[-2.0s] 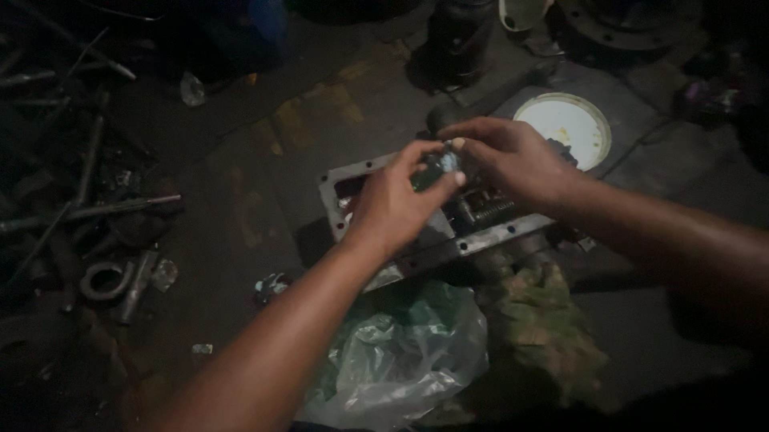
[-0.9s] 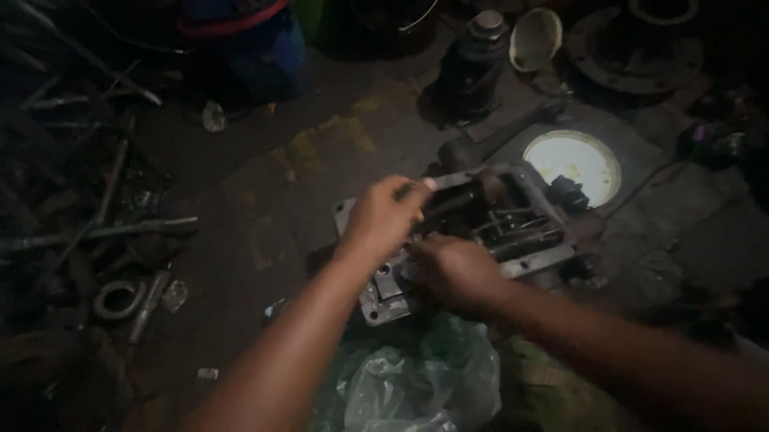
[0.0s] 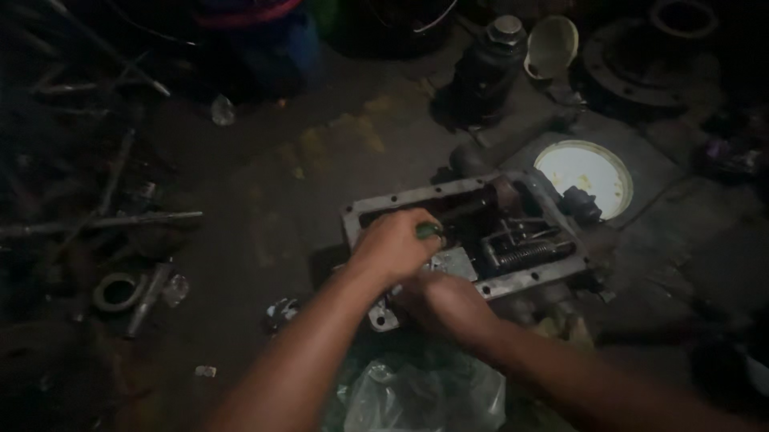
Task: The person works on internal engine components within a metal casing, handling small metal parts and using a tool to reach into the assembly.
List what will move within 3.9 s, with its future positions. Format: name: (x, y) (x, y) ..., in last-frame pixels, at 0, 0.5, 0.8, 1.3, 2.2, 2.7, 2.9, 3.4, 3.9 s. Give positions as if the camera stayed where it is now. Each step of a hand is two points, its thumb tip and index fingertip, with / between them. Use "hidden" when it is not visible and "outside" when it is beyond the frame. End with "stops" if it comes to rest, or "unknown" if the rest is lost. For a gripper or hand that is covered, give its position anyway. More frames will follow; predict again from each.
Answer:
small green lighter: (428, 230) (429, 234) (431, 235) (430, 230) (421, 234) (447, 253) (472, 251) (513, 218) (510, 262)
left hand: (439, 242)/(435, 225) (438, 247)/(440, 230) (438, 249)/(440, 232) (439, 244)/(439, 227) (430, 244)/(428, 229) (453, 224)/(457, 220) (471, 229)/(473, 226) (523, 197)/(522, 183) (435, 299)/(428, 262)
right hand: (405, 302)/(407, 292) (451, 296)/(444, 272) (469, 270)/(464, 260) (448, 322)/(446, 297) (493, 282)/(497, 278) (504, 365)/(505, 346) (504, 280)/(507, 270) (514, 234)/(506, 211) (500, 276)/(489, 258)

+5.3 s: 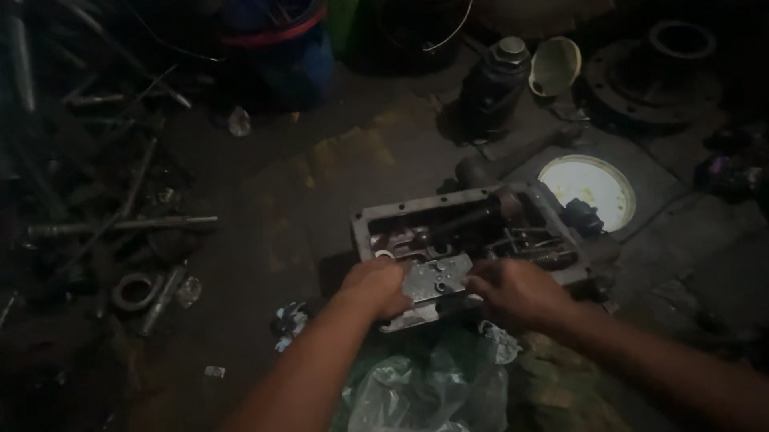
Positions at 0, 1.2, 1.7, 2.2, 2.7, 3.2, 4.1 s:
small green lighter: (478, 284) (560, 210) (533, 222) (495, 245) (504, 262) (495, 254) (567, 195)
left hand: (407, 305)/(406, 270) (451, 302)/(429, 266) (396, 244)/(378, 243) (371, 295)/(378, 302) (362, 293)/(373, 304) (342, 294)/(376, 304) (460, 254)/(445, 233)
right hand: (467, 277)/(472, 278) (544, 224)/(564, 223) (519, 232)/(522, 224) (492, 254)/(491, 250) (501, 269)/(500, 260) (495, 268)/(493, 257) (538, 197)/(552, 210)

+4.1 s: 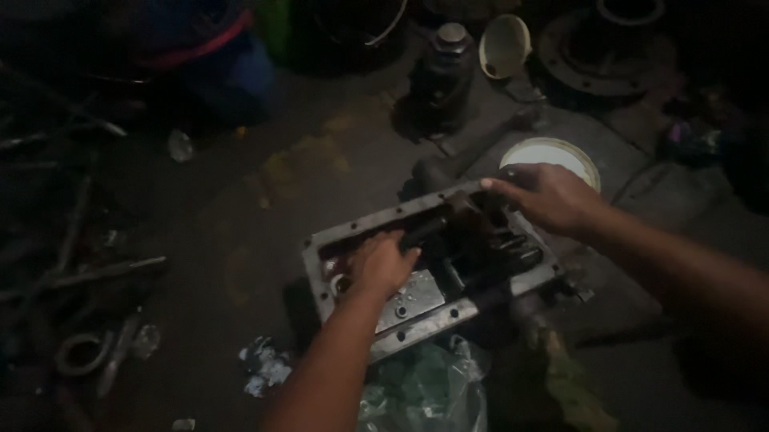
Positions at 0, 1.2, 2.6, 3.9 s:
small green lighter: (517, 178) (537, 187) (525, 187) (465, 245)
left hand: (418, 252)/(401, 230) (384, 260)/(384, 236) (463, 248)/(453, 234) (461, 259)/(453, 229)
right hand: (486, 185)/(504, 194) (501, 197)/(515, 191) (489, 186)/(502, 210) (469, 264)/(460, 246)

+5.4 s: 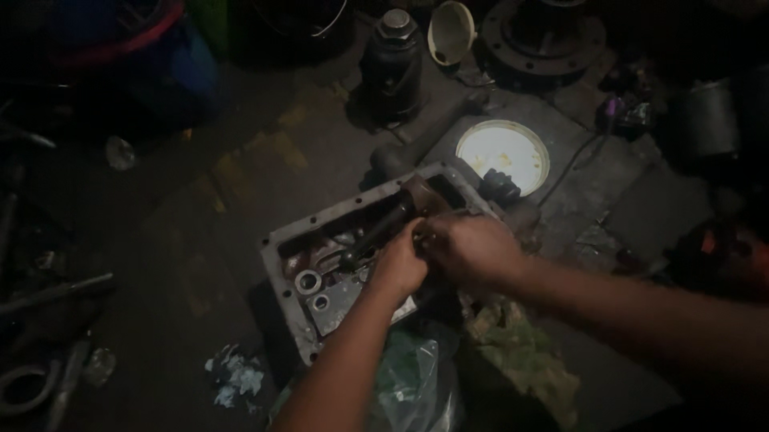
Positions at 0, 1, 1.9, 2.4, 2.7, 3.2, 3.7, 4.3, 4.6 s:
small green lighter: (429, 238) (453, 190) (459, 193) (457, 220) (452, 227) (457, 207) (456, 208) (456, 194) (442, 217)
left hand: (415, 259)/(419, 216) (428, 267)/(422, 234) (431, 273)/(418, 249) (438, 280)/(407, 252) (432, 281)/(407, 256) (435, 280)/(411, 256) (433, 280)/(406, 251) (425, 283)/(408, 253) (421, 282)/(408, 248)
right hand: (429, 248)/(422, 230) (436, 204)/(437, 205) (443, 196)/(462, 214) (452, 235)/(454, 227) (445, 243)/(440, 231) (446, 222)/(460, 220) (446, 226)/(456, 227) (441, 208)/(449, 210) (436, 233)/(438, 225)

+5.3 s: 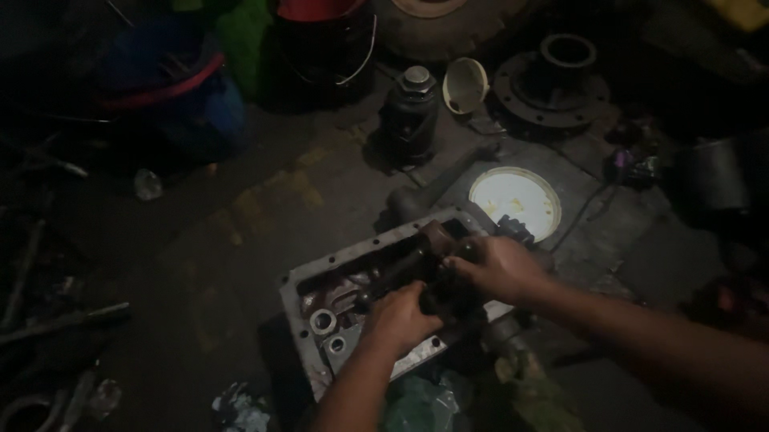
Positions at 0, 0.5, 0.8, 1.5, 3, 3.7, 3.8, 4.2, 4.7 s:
small green lighter: (466, 252) (452, 274) (454, 273) (437, 294) hidden hidden hidden hidden (449, 268)
left hand: (441, 325)/(422, 289) (435, 322)/(423, 292) (438, 325)/(424, 291) (413, 316)/(422, 293) (440, 316)/(434, 285) (439, 309)/(435, 281) (434, 309)/(432, 284) (439, 310)/(431, 283) (435, 306)/(431, 272)
right hand: (453, 269)/(454, 264) (446, 286)/(455, 276) (446, 287)/(458, 282) (451, 303)/(461, 299) (441, 306)/(449, 295) (439, 305)/(445, 293) (442, 289)/(451, 281) (434, 293)/(442, 283) (441, 285)/(449, 269)

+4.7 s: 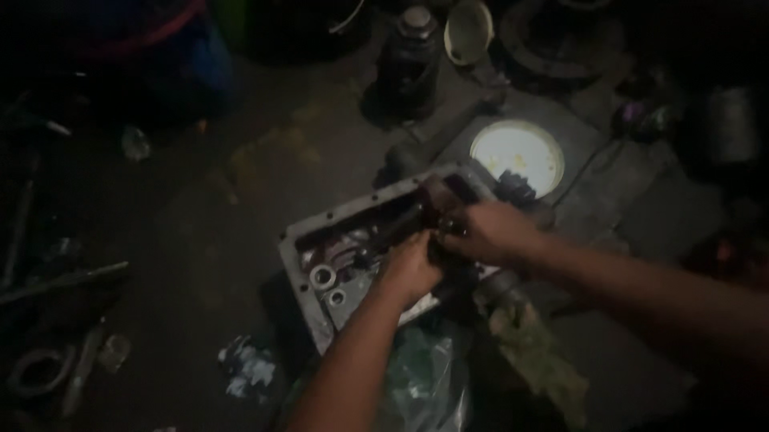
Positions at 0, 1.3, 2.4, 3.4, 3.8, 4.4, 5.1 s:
left hand: (438, 265)/(434, 232) (436, 256)/(432, 248) (438, 261)/(430, 250) (436, 255)/(432, 228) (433, 251)/(433, 229) (429, 256)/(432, 231) (432, 260)/(432, 235)

